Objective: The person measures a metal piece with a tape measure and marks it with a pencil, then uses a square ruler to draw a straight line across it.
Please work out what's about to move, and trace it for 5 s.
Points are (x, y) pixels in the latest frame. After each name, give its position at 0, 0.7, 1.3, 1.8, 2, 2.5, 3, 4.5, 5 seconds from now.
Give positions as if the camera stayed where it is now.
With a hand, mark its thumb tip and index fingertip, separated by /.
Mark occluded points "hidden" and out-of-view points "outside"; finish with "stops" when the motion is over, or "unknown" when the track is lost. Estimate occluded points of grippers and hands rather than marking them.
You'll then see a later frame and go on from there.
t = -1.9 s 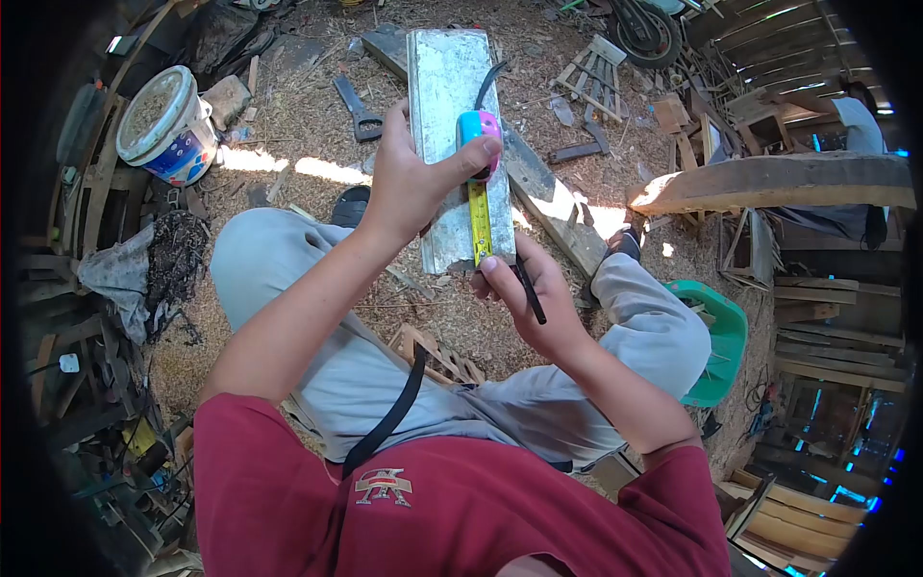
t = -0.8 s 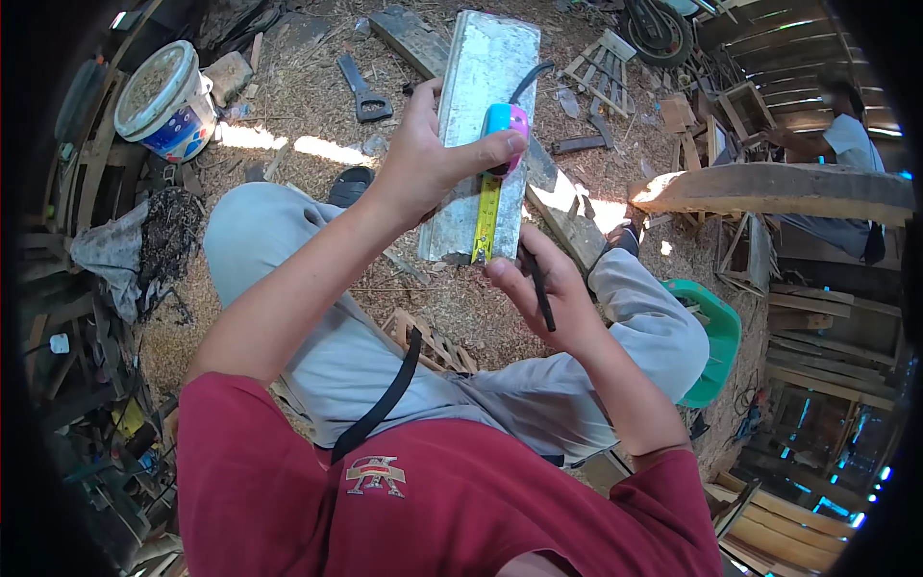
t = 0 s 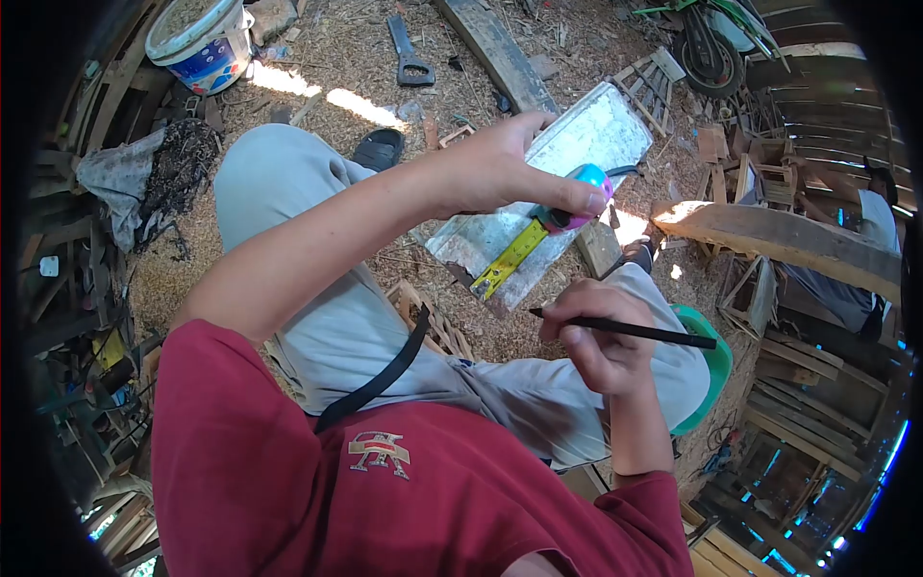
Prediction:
weathered whitish flat plank piece: (545, 195) (549, 229) (543, 231) (547, 232) (547, 232) (547, 228) (547, 228) (564, 237) (583, 222)
pink and blue tape measure: (580, 198) (583, 245) (582, 249) (581, 248) (581, 248) (582, 246) (582, 246) (588, 270) (585, 311)
black pencil: (623, 329) (599, 328) (585, 332) (585, 330) (585, 330) (583, 330) (583, 327) (636, 279) (621, 313)
left hand: (599, 205)/(576, 150) (603, 258)/(588, 201) (600, 262)/(586, 203) (592, 264)/(585, 197) (595, 262)/(587, 199) (591, 262)/(583, 192) (600, 254)/(582, 196) (584, 291)/(595, 202) (577, 169)/(577, 187)
right hand: (556, 328)/(550, 313) (523, 334)/(530, 317) (512, 336)/(521, 317) (508, 336)/(518, 318) (512, 335)/(520, 319) (510, 339)/(516, 321) (510, 336)/(517, 319) (590, 309)/(606, 239) (599, 317)/(603, 286)

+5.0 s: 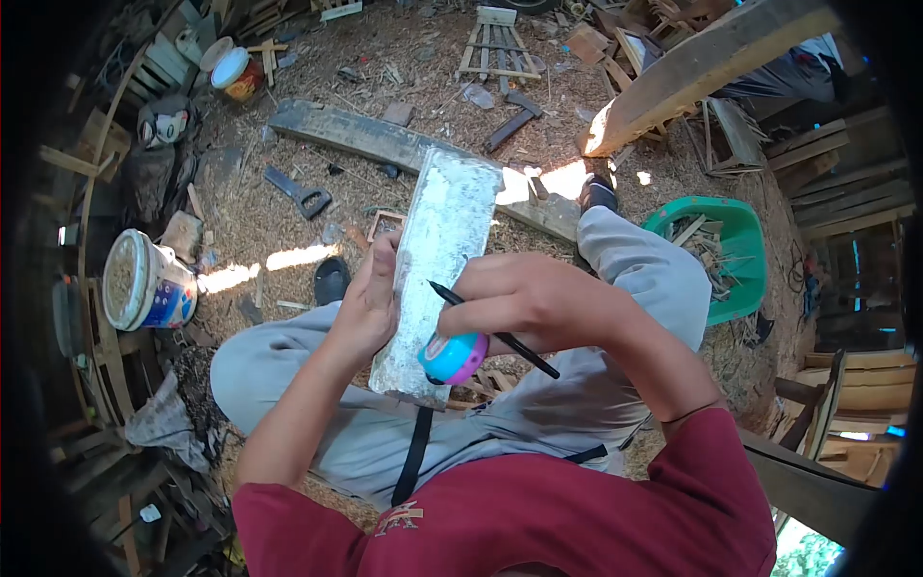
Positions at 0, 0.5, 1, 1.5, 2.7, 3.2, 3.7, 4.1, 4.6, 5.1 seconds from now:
weathered whitish flat plank piece: (437, 267) (389, 231) (390, 239) (421, 258) (435, 261) (370, 221) (362, 230) (379, 232) (329, 218) (309, 230)
pink and blue tape measure: (454, 355) (523, 206) (492, 229) (455, 255) (447, 259) (479, 253) (449, 272) (455, 282) (460, 286) (451, 299)
black pencil: (495, 330) (570, 237) (529, 249) (489, 282) (477, 296) (514, 274) (494, 285) (491, 274) (487, 280) (485, 304)
left hand: (384, 244)/(422, 237) (353, 227)/(368, 215) (361, 226)/(368, 210) (401, 247)/(417, 236) (419, 252)/(416, 253) (340, 210)/(344, 210) (335, 218)/(340, 217) (361, 231)/(360, 226) (298, 214)/(301, 207) (277, 232)/(282, 227)
right hand: (480, 345)/(450, 328) (502, 223)/(528, 203) (478, 245)/(502, 225) (447, 275)/(466, 238) (453, 273)/(460, 244) (482, 278)/(462, 239) (443, 309)/(441, 275) (444, 280)/(448, 288) (451, 284)/(460, 290) (450, 296)/(460, 305)

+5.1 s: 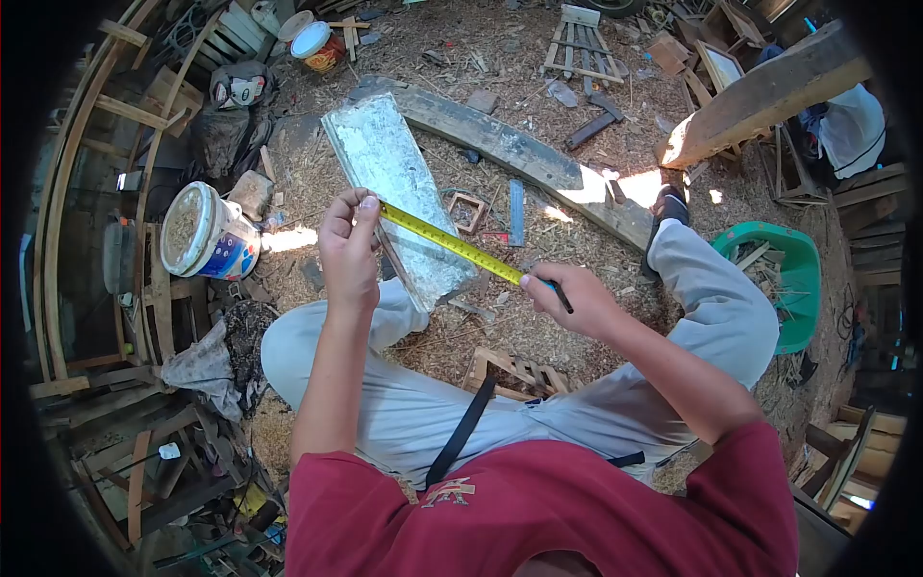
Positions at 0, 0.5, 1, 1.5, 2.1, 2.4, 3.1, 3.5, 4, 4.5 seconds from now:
weathered whitish flat plank piece: (399, 199) (407, 201) (435, 219) (438, 218) (439, 217) (440, 218) (442, 221) (445, 220) stops
left hand: (368, 196)/(372, 193) (388, 199)/(365, 184) (421, 227)/(424, 206) (408, 209)/(427, 197) (401, 209)/(419, 197) (402, 210)/(423, 198) (400, 209)/(423, 197) (399, 211)/(422, 198) (396, 209)/(420, 196) (394, 199)/(423, 191)

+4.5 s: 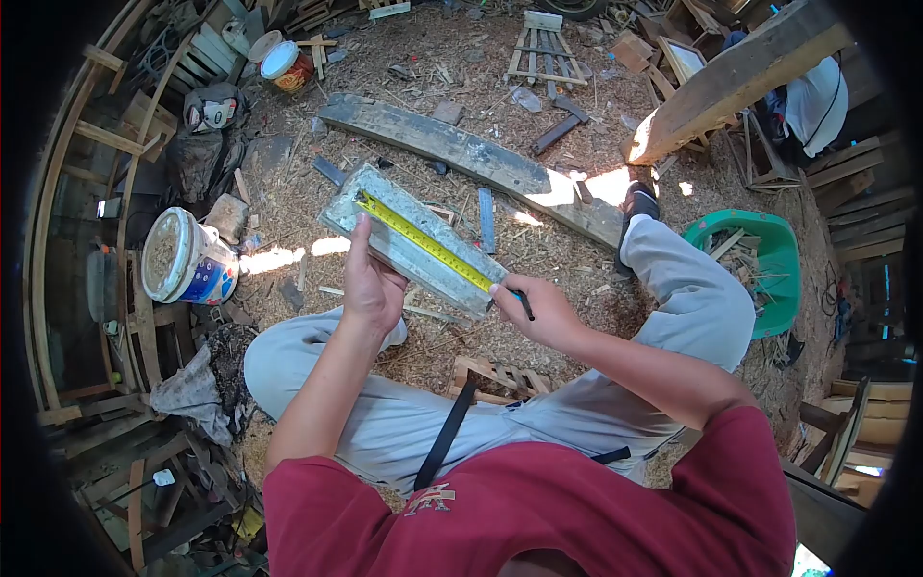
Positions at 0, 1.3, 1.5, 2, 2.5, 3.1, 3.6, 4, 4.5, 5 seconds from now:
left hand: (359, 215)/(387, 205) (372, 220)/(390, 214) (363, 217)/(387, 211) (354, 218)/(381, 213) (341, 217)/(370, 211) (339, 218)/(371, 211) (337, 217)/(369, 210) (337, 216)/(372, 209) (338, 216)/(372, 211) (346, 217)/(377, 210)
right hand: (495, 291)/(500, 303) (494, 298)/(499, 308) (496, 296)/(502, 312) (491, 300)/(499, 307) (502, 280)/(515, 283) (511, 270)/(521, 276) (509, 272)/(519, 276) (509, 273)/(520, 278) (506, 273)/(517, 280) (492, 300)/(513, 293)

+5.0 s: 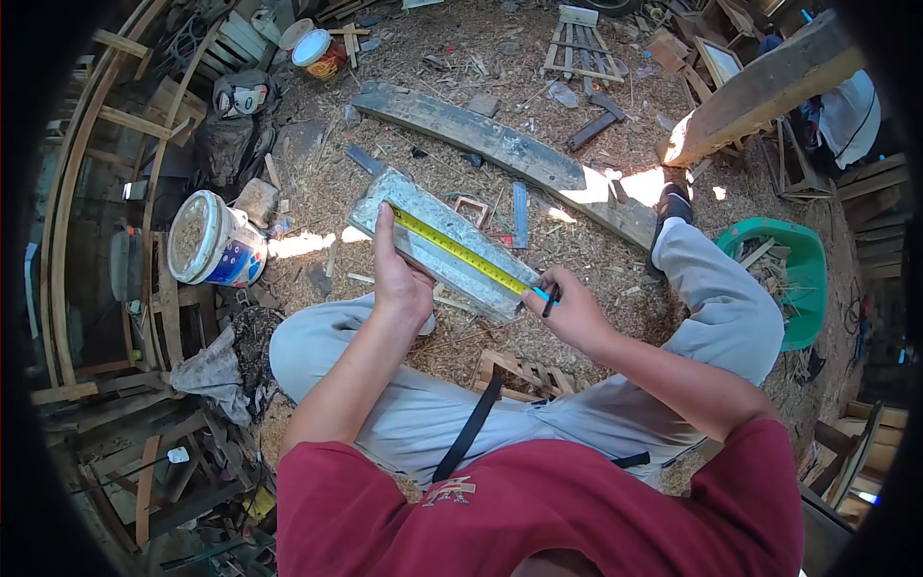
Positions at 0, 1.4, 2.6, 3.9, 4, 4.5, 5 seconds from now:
weathered whitish flat plank piece: (440, 242) (456, 244) stops
left hand: (382, 206)/(413, 200) (409, 213)/(432, 207) (428, 219)/(444, 215) (423, 217)/(441, 214) (422, 216)/(441, 213) (411, 213)/(435, 210) (404, 211)/(431, 207)
right hand: (525, 297)/(546, 291) (529, 299)/(551, 311) (530, 305)/(551, 316) (529, 302)/(550, 313) (529, 303)/(551, 313) (529, 296)/(549, 309) (550, 274)/(556, 292)

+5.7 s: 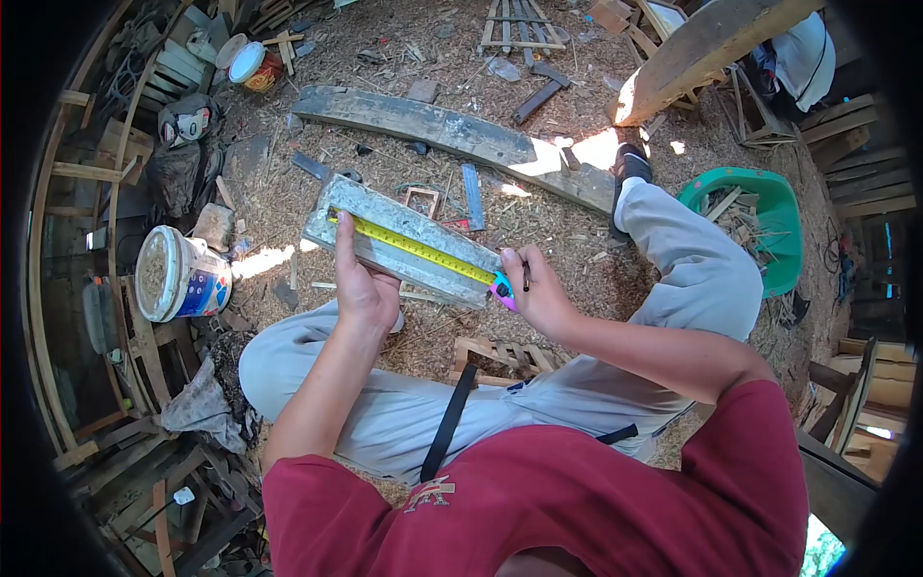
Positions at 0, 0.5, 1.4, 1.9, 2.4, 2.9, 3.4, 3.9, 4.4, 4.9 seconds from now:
black pencil: (525, 276) (525, 277) (512, 282) (512, 281) (509, 280) (495, 276) stops
right hand: (504, 255)/(514, 270) (502, 255)/(512, 269) (487, 281)/(512, 274) (485, 284)/(513, 279) (486, 284)/(510, 280) stops

